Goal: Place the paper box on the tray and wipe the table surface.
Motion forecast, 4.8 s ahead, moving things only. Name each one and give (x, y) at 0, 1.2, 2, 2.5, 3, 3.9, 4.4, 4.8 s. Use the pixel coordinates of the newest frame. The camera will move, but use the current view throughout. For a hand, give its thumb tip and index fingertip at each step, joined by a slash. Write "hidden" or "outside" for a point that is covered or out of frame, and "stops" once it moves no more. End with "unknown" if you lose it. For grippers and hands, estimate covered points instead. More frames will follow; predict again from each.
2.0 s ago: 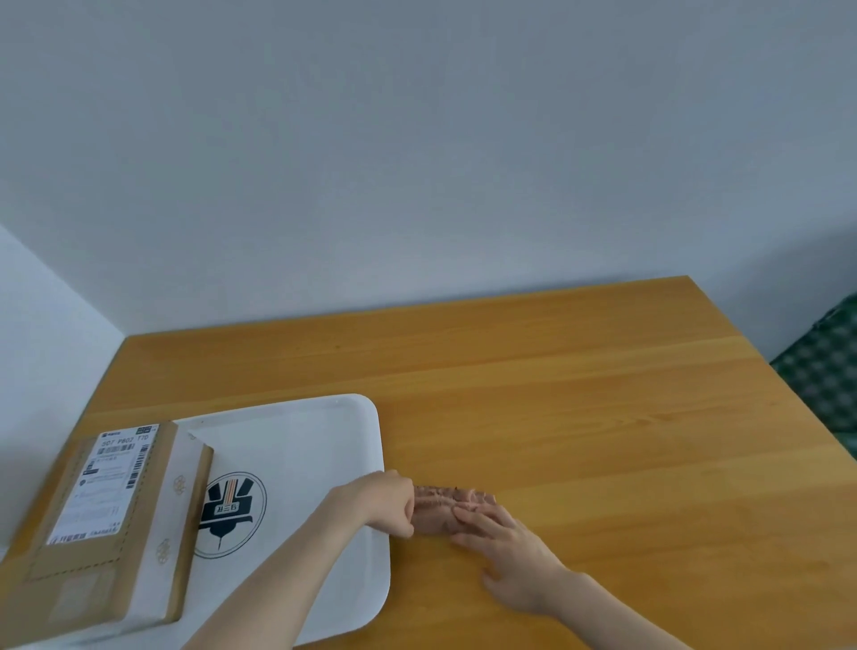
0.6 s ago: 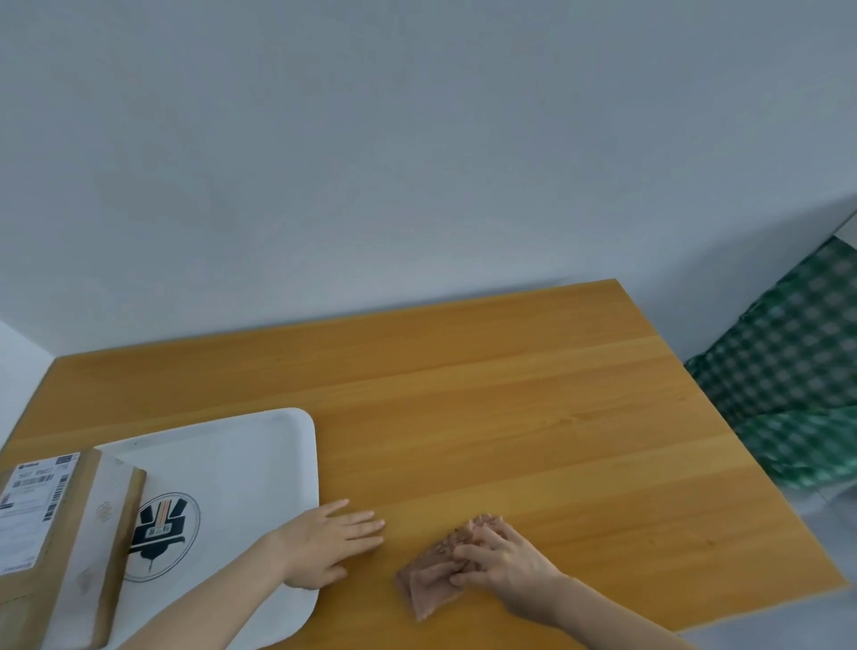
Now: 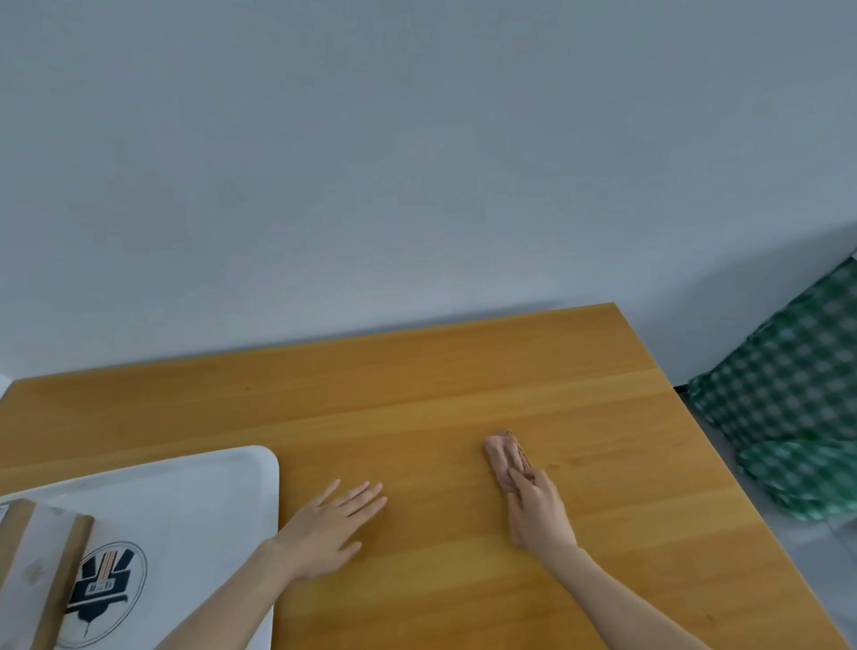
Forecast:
pinkish-brown towel: (510, 468) (475, 377) (540, 446) (414, 517) (599, 556) (573, 638) (490, 644) (340, 620)
left hand: (364, 533)/(387, 486) (287, 518)/(270, 469) (296, 517)/(283, 472) (289, 580)/(277, 522) (282, 608)/(264, 580) outside/(243, 617) outside/(256, 613) outside/(260, 612)
right hand: (514, 490)/(509, 467) (482, 409)/(471, 378) (560, 496)/(547, 445) (443, 623)/(418, 550) (620, 619)/(616, 556) outside outside outside

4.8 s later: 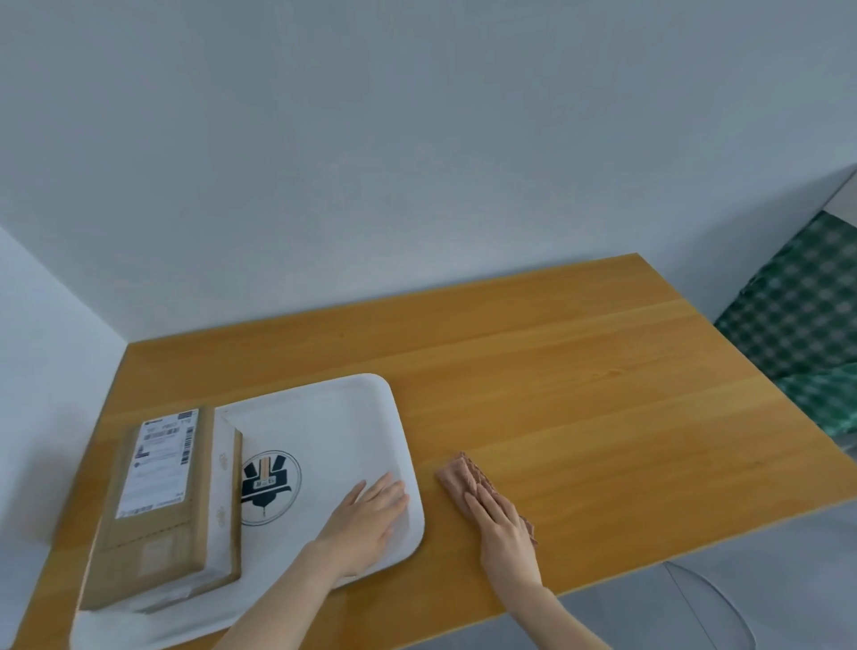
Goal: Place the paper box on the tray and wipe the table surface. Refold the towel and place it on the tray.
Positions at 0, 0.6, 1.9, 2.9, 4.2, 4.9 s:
pinkish-brown towel: (470, 489) (428, 454) (441, 308) (323, 204) (376, 199) (383, 206)
left hand: (391, 510)/(411, 481) (388, 495)/(409, 484) (406, 361)/(412, 340) (334, 110)/(334, 131) (272, 220)/(278, 217) (393, 154)/(398, 155)
right hand: (486, 561)/(461, 520) (454, 497)/(426, 461) (475, 290)/(436, 258) (393, 133)/(381, 137) (373, 38)/(369, 50) (390, 53)/(389, 59)

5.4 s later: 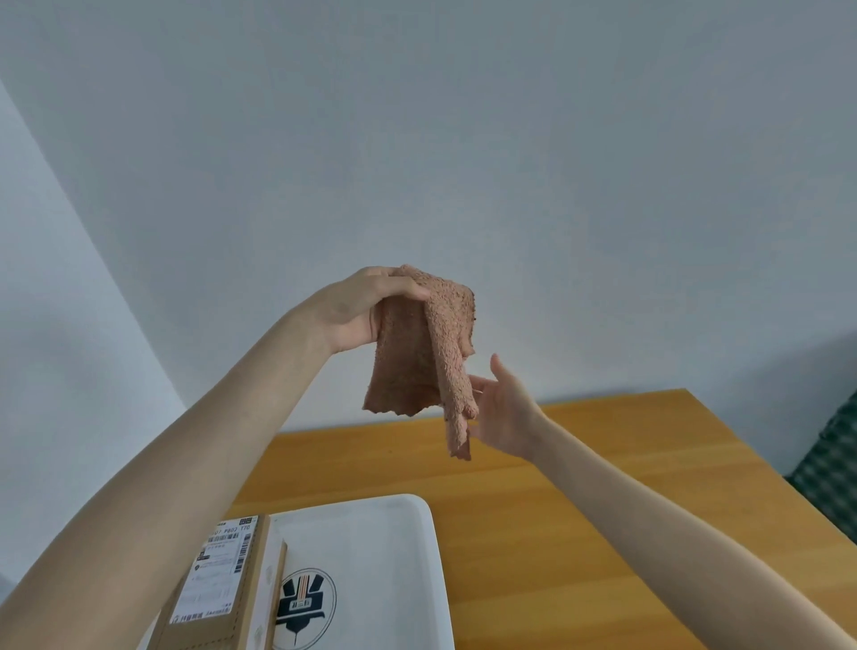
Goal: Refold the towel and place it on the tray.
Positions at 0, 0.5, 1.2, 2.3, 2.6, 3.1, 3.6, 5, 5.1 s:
pinkish-brown towel: (423, 348) (417, 362) (449, 382) (445, 345) (444, 333) (439, 386) (475, 389) (464, 340) (459, 334)
left hand: (433, 296)/(437, 293) (402, 304)/(407, 295) (401, 358)/(411, 329) (388, 301)/(396, 294) (385, 275)/(389, 288) (433, 287)/(442, 291) (422, 295)/(421, 315) (433, 326)/(433, 320) (428, 320)/(428, 317)
right hand: (489, 357)/(443, 383) (508, 323)/(477, 326) (484, 346)/(488, 307) (493, 304)/(486, 294) (494, 294)/(492, 298) (467, 354)/(459, 369) (475, 346)/(463, 355) (491, 323)/(522, 298) (488, 325)/(510, 289)

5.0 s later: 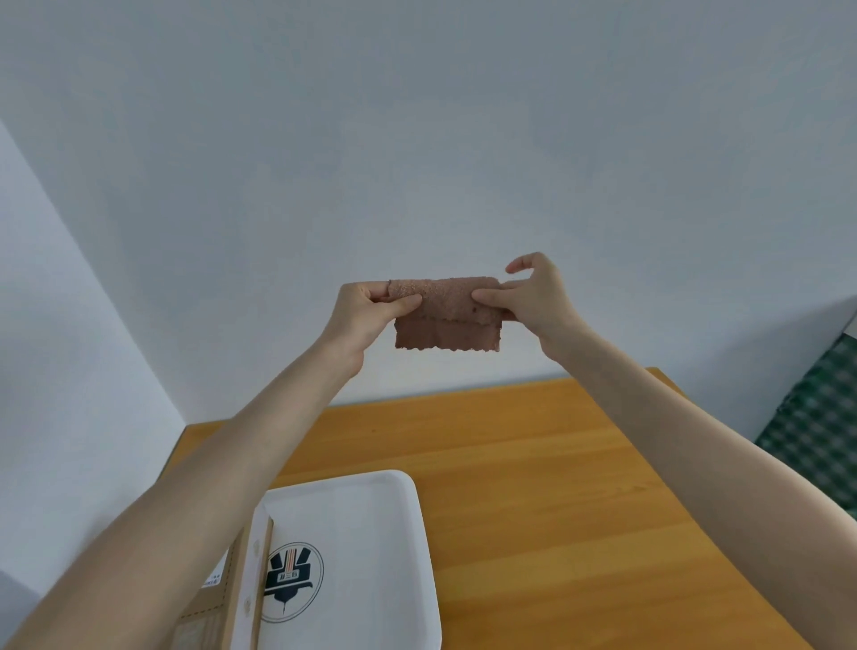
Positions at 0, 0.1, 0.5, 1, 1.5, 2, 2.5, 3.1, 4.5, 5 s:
pinkish-brown towel: (447, 314) (442, 307) (426, 305) (406, 335) (309, 431) (277, 521) (289, 602) (292, 625) (316, 606) (305, 632)
left hand: (417, 300)/(417, 294) (412, 294)/(412, 291) (400, 288)/(399, 280) (387, 331)/(383, 300) (335, 417)/(318, 426) (305, 528)/(304, 519) (311, 647)/(303, 634) (287, 606)/(293, 610) (305, 601)/(311, 595) (308, 619)/(330, 587)
right hand: (474, 296)/(504, 273) (471, 298)/(492, 264) (464, 296)/(468, 272) (449, 320)/(455, 308) (372, 388)/(377, 403) (351, 503)/(353, 494) (361, 625)/(371, 615) (371, 597)/(365, 571) (382, 608)/(392, 599) (372, 621)/(376, 591)

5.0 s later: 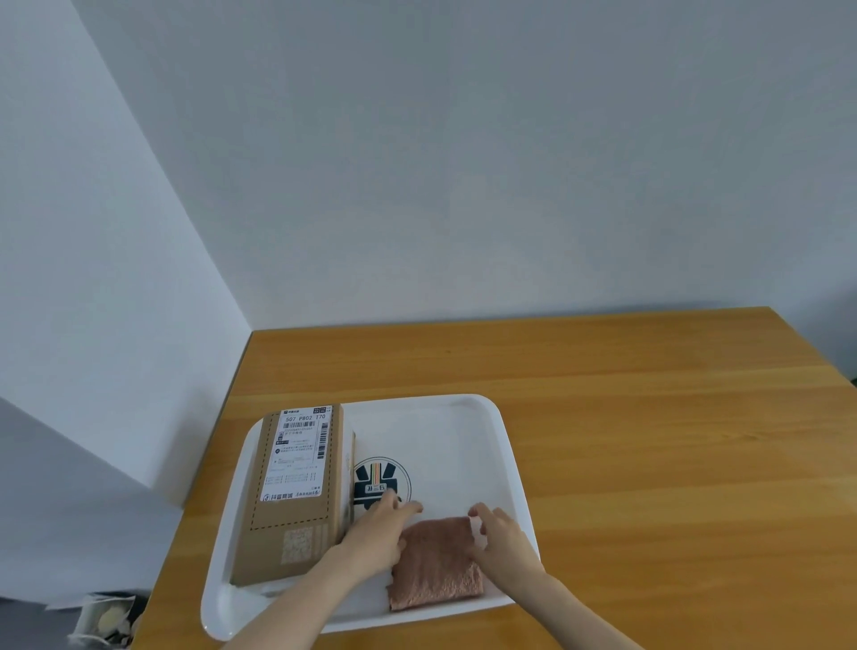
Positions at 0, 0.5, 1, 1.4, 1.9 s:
white tray with logo: (376, 499) (376, 499) (376, 499) (377, 501) (401, 489)
left hand: (404, 532)/(421, 504) (409, 572)/(419, 503) (250, 457)/(241, 432) (215, 570)/(222, 534) (246, 539)/(249, 511)
right hand: (468, 541)/(468, 513) (489, 523)/(485, 500) (517, 522)/(527, 484) (518, 513)/(520, 480) (545, 513)/(546, 482)

